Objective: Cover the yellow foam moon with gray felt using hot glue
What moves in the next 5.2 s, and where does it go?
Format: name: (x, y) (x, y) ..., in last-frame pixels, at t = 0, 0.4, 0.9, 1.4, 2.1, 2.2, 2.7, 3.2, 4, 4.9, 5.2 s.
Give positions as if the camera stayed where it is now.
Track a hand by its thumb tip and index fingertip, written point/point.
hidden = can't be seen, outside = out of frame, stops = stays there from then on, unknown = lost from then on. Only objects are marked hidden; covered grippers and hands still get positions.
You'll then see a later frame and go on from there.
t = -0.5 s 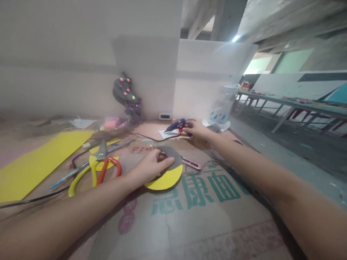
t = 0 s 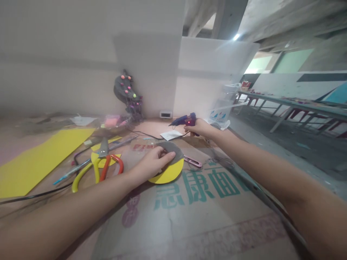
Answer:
blue hot glue gun: (185, 121) (181, 122) (180, 115) (212, 141) (206, 148) stops
yellow foam moon with gray felt: (168, 164) (168, 165) (168, 163) (165, 158) stops
left hand: (177, 153)/(172, 158) (178, 155)/(174, 160) (176, 152)/(170, 158) (171, 146)/(168, 154) (170, 145)/(169, 148) (170, 145)/(169, 148) (170, 145)/(170, 147) (170, 145)/(170, 147) (170, 145)/(169, 148) stops
right hand: (186, 129)/(187, 131) (179, 129)/(179, 131) (177, 122)/(177, 125) (203, 148)/(203, 152) (202, 155)/(201, 162) stops

